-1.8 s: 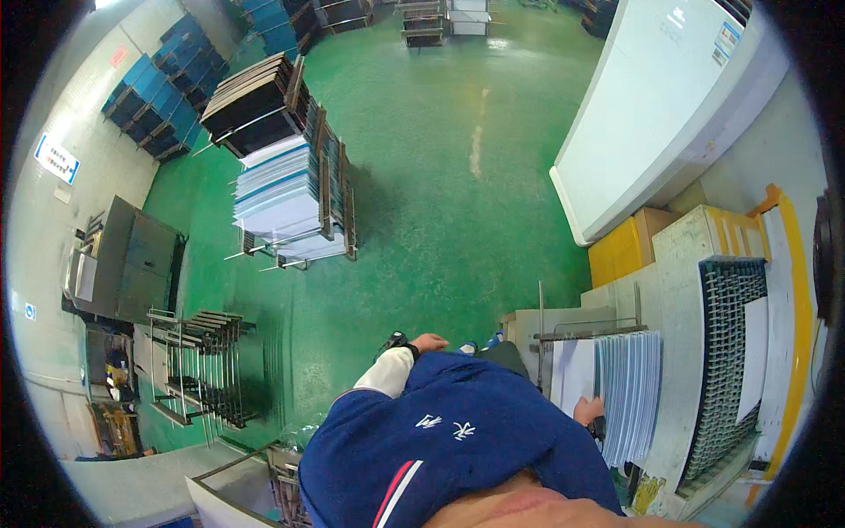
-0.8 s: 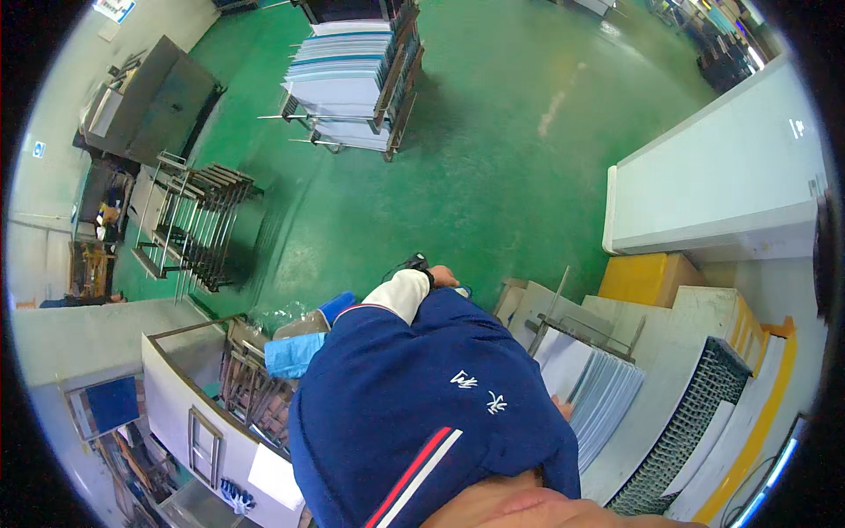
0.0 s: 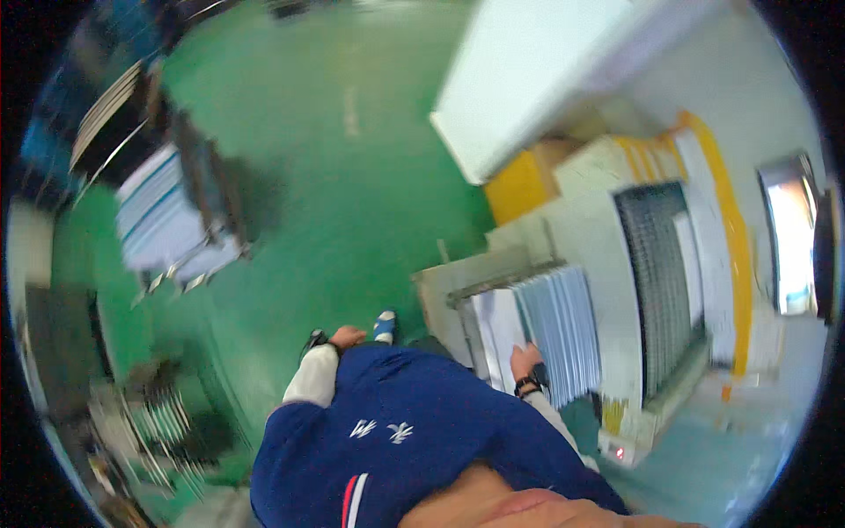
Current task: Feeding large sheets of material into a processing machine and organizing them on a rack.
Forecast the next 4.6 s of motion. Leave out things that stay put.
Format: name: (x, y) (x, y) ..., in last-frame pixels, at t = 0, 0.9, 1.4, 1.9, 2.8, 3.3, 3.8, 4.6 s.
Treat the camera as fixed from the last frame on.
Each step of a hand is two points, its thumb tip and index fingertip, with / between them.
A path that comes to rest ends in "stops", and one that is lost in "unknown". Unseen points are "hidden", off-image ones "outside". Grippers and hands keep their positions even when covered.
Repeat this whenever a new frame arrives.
large white sheet: (499, 333) (569, 337) (650, 302) (662, 287) (679, 279) stops
large white sheet: hidden hidden hidden hidden (527, 328) (508, 328) (504, 329) (522, 335)
left hand: (366, 339)/(363, 337) (384, 322)/(383, 319) (388, 318)/(386, 315) (381, 321)/(374, 321) (387, 325)/(381, 325) (384, 327)/(378, 329) (377, 330)/(372, 331) (374, 332)/(369, 333)
right hand: (518, 348)/(528, 347) (608, 369)/(607, 369) (650, 345)/(648, 339) (659, 315)/(650, 308) (529, 346)/(534, 337) (518, 346)/(527, 333) (514, 344)/(524, 333) (542, 343)/(547, 343)

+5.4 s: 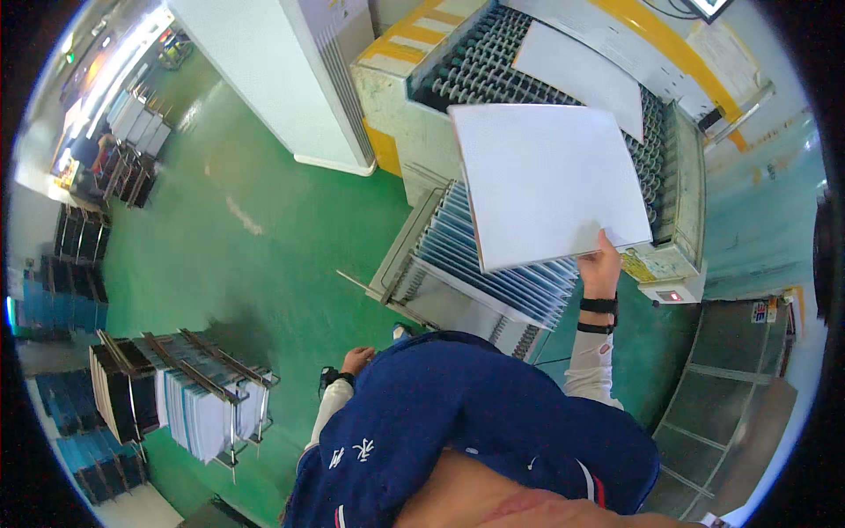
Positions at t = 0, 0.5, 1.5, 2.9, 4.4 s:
large white sheet: (548, 182) (600, 137) (599, 134) (515, 162) (515, 162)
right hand: (605, 230)/(596, 225) (578, 209)/(569, 209) (579, 194)/(570, 194) (475, 301)/(482, 287) (487, 286)/(494, 282)

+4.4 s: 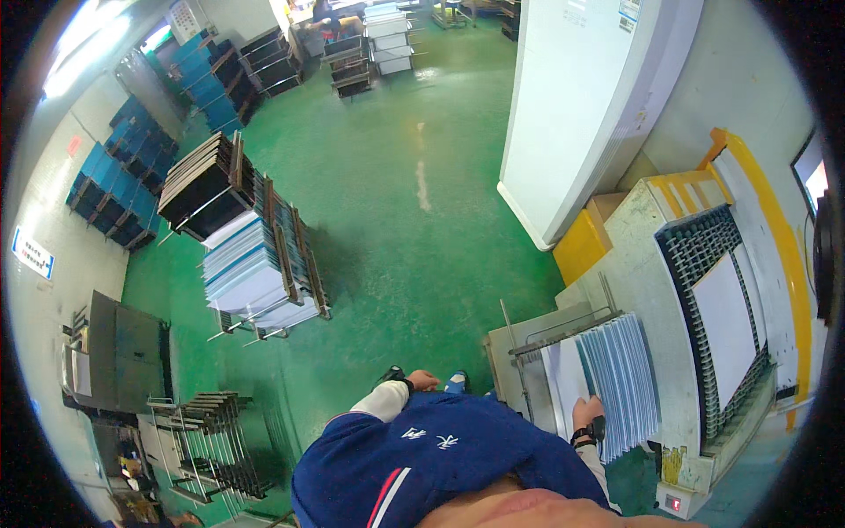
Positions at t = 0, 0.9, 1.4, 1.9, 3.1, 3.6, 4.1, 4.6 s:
large white sheet: (565, 383) (565, 383) (565, 381) (564, 379) (576, 386) (611, 395) (700, 357) (716, 354)
left hand: (439, 382)/(436, 385) (437, 375)/(433, 378) (437, 378)/(433, 381) (441, 379)/(437, 383) (446, 397)/(439, 397) (455, 388)/(447, 391) (461, 384)/(455, 387) (449, 387)/(443, 384)
right hand: (585, 401)/(590, 402) (586, 402)/(591, 401) (586, 400)/(591, 402) (589, 397)/(595, 396) (594, 405)/(601, 406) (623, 412)/(631, 411) (689, 410)/(687, 401) (688, 390)/(686, 384)

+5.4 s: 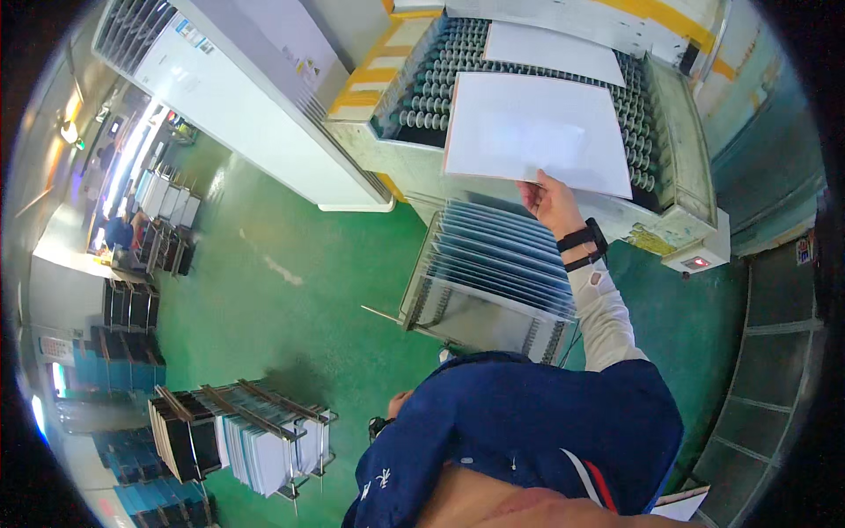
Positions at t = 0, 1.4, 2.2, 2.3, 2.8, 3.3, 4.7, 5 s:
large white sheet: (537, 131) (537, 62) stops
large white sheet: hidden (449, 302) (467, 305) (470, 304) (468, 295) (447, 283) (464, 302) (461, 298)
left hand: (411, 392)/(413, 392) (413, 392)/(414, 392) (411, 398)/(413, 399) (411, 399)/(413, 400) (414, 391)/(417, 396) (426, 401)/(427, 406) (426, 400)/(427, 402) (421, 396)/(422, 397)
right hand: (542, 172)/(530, 175) (477, 306)/(475, 293) (501, 297)/(507, 290) (503, 294)/(509, 289) (512, 292)/(515, 289) (495, 277)/(497, 271) (504, 286)/(508, 280) (515, 283)/(525, 275)

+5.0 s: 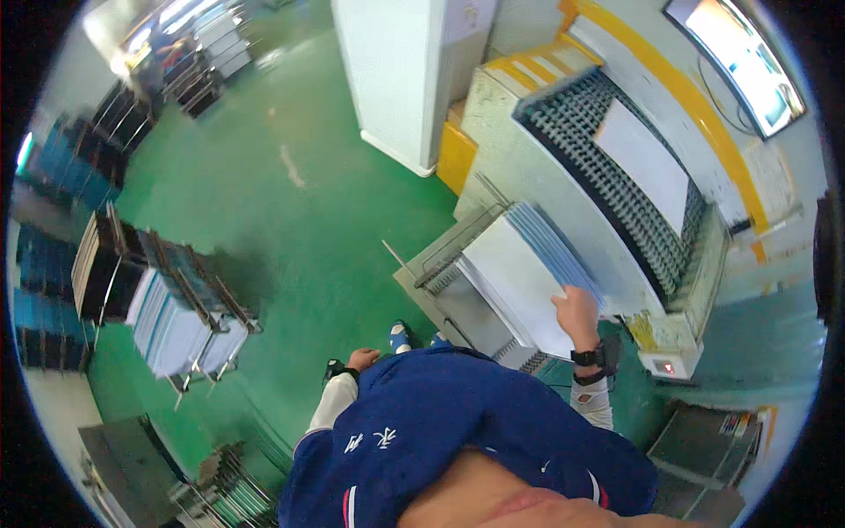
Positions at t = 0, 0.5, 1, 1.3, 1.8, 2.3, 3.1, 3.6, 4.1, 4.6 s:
large white sheet: (518, 284) (593, 233) (629, 223) (632, 215) (639, 210) (637, 208) (631, 206) (630, 197) stops
large white sheet: hidden hidden (517, 298) (517, 298) (517, 298) (517, 298) (517, 298) (517, 298) (493, 285) (493, 291)
right hand: (558, 298)/(567, 296) (631, 279)/(623, 273) (617, 266)/(613, 261) (614, 257)/(608, 253) (613, 246)/(606, 244) (616, 241)/(607, 239) (618, 238)/(607, 236) (521, 284)/(522, 281) (509, 303)/(518, 291) (516, 302)/(523, 302)

